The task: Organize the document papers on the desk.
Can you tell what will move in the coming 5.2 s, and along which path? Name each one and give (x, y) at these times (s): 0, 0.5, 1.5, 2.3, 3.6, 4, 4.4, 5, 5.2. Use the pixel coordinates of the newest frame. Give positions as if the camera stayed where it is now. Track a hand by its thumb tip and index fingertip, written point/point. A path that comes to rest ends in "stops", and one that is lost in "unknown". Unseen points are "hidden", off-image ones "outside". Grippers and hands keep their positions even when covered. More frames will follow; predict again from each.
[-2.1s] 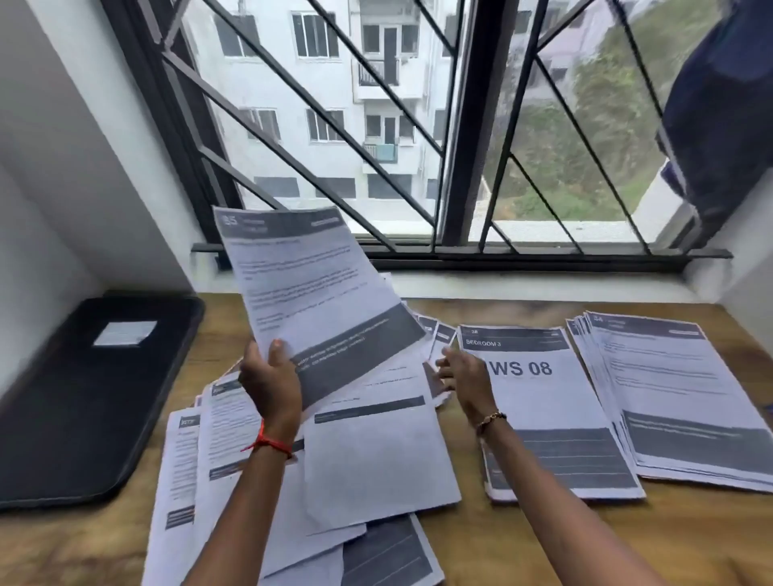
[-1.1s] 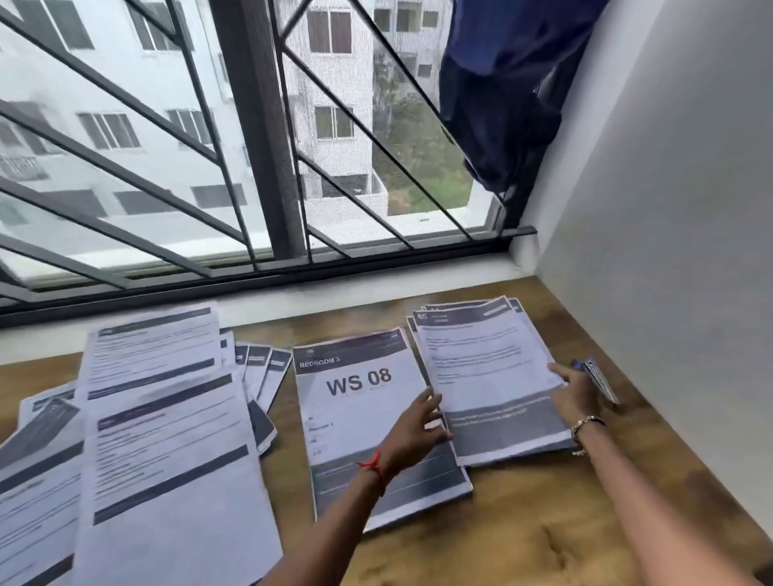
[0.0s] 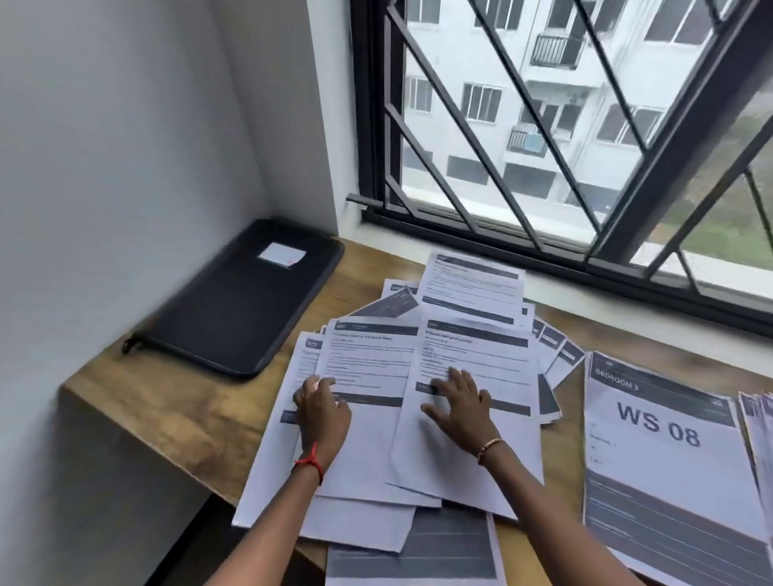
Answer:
WS 17 living room sheet: hidden hidden hidden (336, 340) (347, 486) (365, 470) (432, 428) (414, 482) (419, 480)
WS sheet with dark lined footer: (423, 538) (423, 538) (423, 538) (423, 538) (423, 538) (423, 538) (423, 538) outside outside
stack of sheets with thin dark stripes: (399, 417) (379, 425) (342, 437) (385, 436) (339, 378) (321, 377) (327, 381) (334, 376) (337, 376)
left hand: (338, 404)/(335, 386) (337, 389)/(321, 373) (297, 405)/(282, 382) (355, 376)/(352, 350) (290, 347)/(288, 340) (269, 348)/(269, 343) (275, 353)/(276, 348) (281, 345)/(282, 341) (285, 344)/(287, 343)
right hand: (422, 403)/(433, 379) (355, 418)/(358, 385) (359, 416)/(387, 375) (440, 403)/(464, 387) (416, 398)/(437, 390) (409, 396)/(431, 387) (470, 393)/(489, 383) (440, 416)/(464, 396) (446, 418)/(461, 401)

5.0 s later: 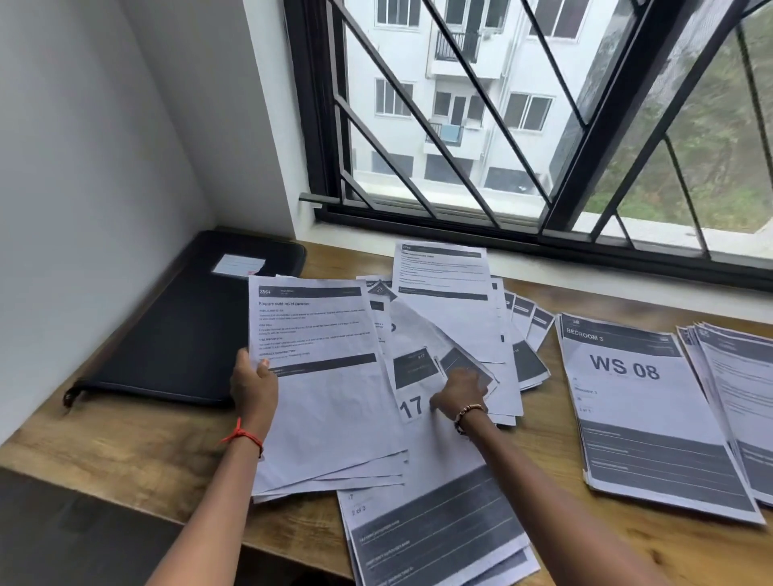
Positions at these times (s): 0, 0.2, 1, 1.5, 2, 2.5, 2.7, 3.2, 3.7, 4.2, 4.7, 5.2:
WS 17 living room sheet: (423, 471) (427, 468) (547, 427) (646, 415) (654, 407) (654, 407) (654, 407) (654, 407) (654, 407) (654, 407) hidden hidden
WS sheet with dark lined footer: (501, 568) (508, 565) (635, 510) (745, 500) hidden hidden hidden hidden hidden hidden hidden hidden
WS 13 balcony sheet: (429, 338) (429, 338) (429, 338) (429, 338) (429, 338) (391, 312) (375, 305) (392, 248) (547, 198) (625, 353) (644, 405) (644, 405)
stack of sheets with thin dark stripes: (324, 384) (327, 383) (397, 368) (423, 390) (439, 398) (428, 399) (428, 397) (431, 398) (459, 395) (459, 395) (459, 395) (437, 389)
left hand: (260, 363)/(260, 358) (264, 361)/(265, 359) (347, 346)/(346, 338) (376, 363)/(366, 355) (387, 372)/(373, 371) (355, 359)/(362, 378) (334, 352)/(341, 353) (321, 256)/(330, 224) (437, 200)/(448, 173) (563, 329)/(563, 295) (440, 362)/(424, 341) (378, 358)/(365, 366)
right hand: (436, 401)/(452, 378) (441, 402)/(451, 382) (589, 375)/(585, 373) (686, 375)/(700, 368) (581, 329)/(595, 308) (452, 370)/(458, 355) (451, 373)/(458, 353) (456, 369)/(461, 349) (520, 284)/(537, 269) (687, 364)/(682, 349) (651, 391)/(659, 378) (459, 356)/(479, 355)

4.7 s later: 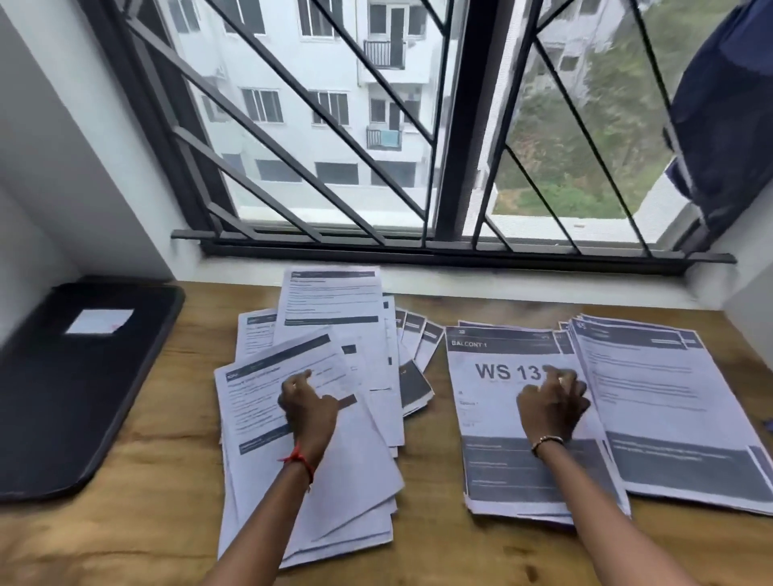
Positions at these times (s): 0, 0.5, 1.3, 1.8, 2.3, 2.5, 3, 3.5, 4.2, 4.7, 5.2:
stack of sheets with thin dark stripes: (308, 441) (294, 439) (326, 338) (308, 322) (306, 325) (307, 327) (339, 362) (331, 364) (307, 362) (243, 370) (214, 375)
left hand: (326, 397)/(310, 376) (258, 403)/(250, 412) (270, 330)/(267, 334) (287, 347)/(286, 329) (295, 342)/(305, 325) (294, 345)/(304, 326) (296, 370)/(279, 356) (271, 377)/(279, 352) (312, 362)/(290, 341) (239, 377)/(238, 376) (233, 379)/(211, 362)
right hand: (534, 397)/(542, 381) (348, 386)/(373, 381) (398, 329)/(399, 319) (377, 320)/(375, 308) (389, 323)/(394, 314) (395, 312)/(404, 311) (425, 350)/(424, 340) (427, 359)/(427, 354) (405, 351)/(406, 343) (342, 353)/(361, 338) (313, 369)/(329, 350)

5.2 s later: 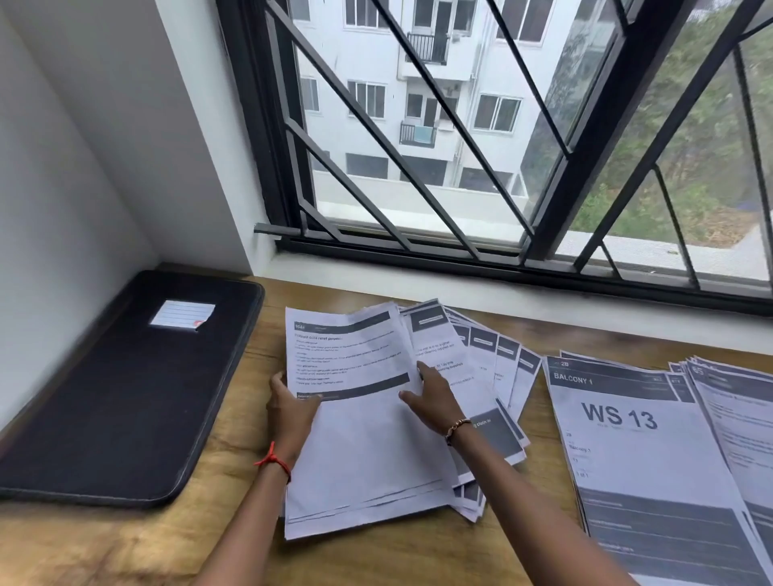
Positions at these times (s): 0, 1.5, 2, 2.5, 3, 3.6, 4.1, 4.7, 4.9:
stack of sheets with thin dark stripes: (362, 417) (327, 426) (294, 428) stops
stack of numbered sheets topped by 2763: (473, 393) (439, 413) (436, 407) (457, 383) (486, 392) (459, 423) stops
left hand: (320, 395)/(296, 374) (282, 418)/(248, 383) (427, 412)/(427, 387) (392, 412)/(378, 423) (422, 388)/(397, 361) (415, 384)/(388, 354) (414, 362)/(407, 333) (420, 365)/(420, 360) (414, 376)/(427, 364)
right hand: (401, 390)/(414, 369) (449, 392)/(454, 388) (444, 385)/(451, 397) (518, 374)/(510, 375) (539, 395)/(536, 399) (519, 398)/(521, 408) (467, 399)/(489, 377) (473, 405)/(488, 392) (474, 405)/(490, 392)

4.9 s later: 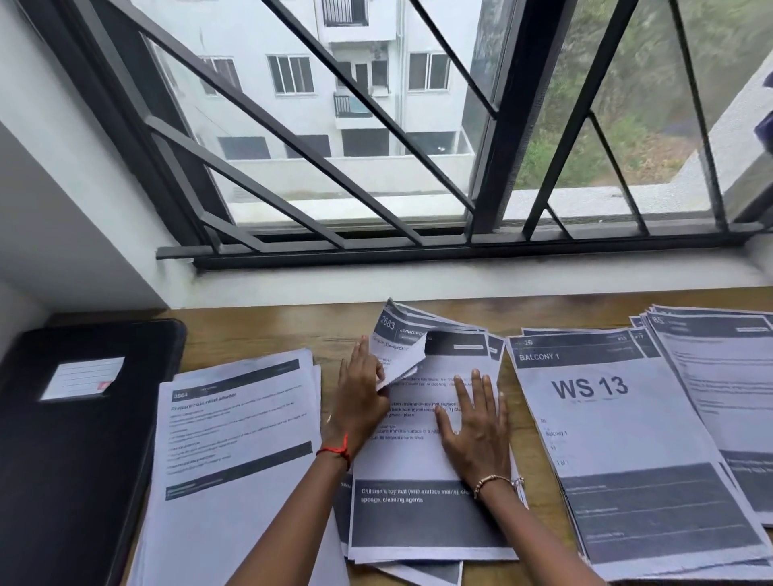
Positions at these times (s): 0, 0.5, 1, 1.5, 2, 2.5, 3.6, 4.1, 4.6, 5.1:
stack of numbered sheets topped by 2763: (429, 439) (430, 438) (430, 436) (430, 434) (415, 378) (440, 336) (430, 443) (432, 466) (437, 461) (459, 379)
left hand: (371, 391)/(382, 376) (366, 381)/(373, 353) (378, 382)/(380, 372) (374, 377)/(357, 364) (348, 341)/(348, 330) (360, 313)/(344, 293) (373, 450)/(367, 428) (382, 465)/(352, 440) (371, 445)/(365, 431) (392, 382)/(380, 367)
right hand: (440, 409)/(456, 388) (441, 410)/(456, 387) (440, 407)/(455, 387) (441, 410)/(457, 388) (457, 351)/(493, 337) (494, 322)/(499, 323) (479, 426)/(495, 383) (476, 433)/(496, 418) (493, 428)/(490, 420) (498, 370)/(515, 355)

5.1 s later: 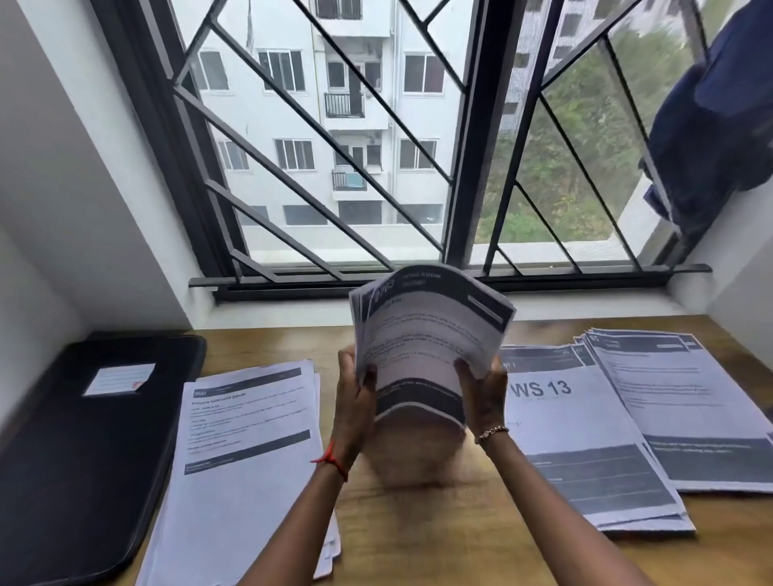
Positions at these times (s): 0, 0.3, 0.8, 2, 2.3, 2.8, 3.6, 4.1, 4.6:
stack of sheets with thin dark stripes: (244, 474) (244, 474) (244, 474) (285, 443) (275, 335) (269, 365) (279, 444) (275, 452) (278, 458)
stack of numbered sheets topped by 2763: (423, 344) (419, 361) (416, 435) stops
left hand: (378, 355)/(369, 350) (365, 374)/(362, 366) (312, 421)/(301, 396) (224, 456)/(210, 448) (215, 361)/(194, 349) (225, 382)/(217, 370) (229, 452)/(216, 444) (230, 439)/(212, 427) (235, 407)/(219, 404)
right hand: (455, 351)/(469, 345) (459, 369)/(461, 360) (438, 412)/(452, 388) (317, 416)/(312, 403) (304, 335)/(313, 325) (292, 380)/(295, 385) (314, 426)/(327, 424) (316, 421)/(325, 430) (316, 394)/(322, 402)

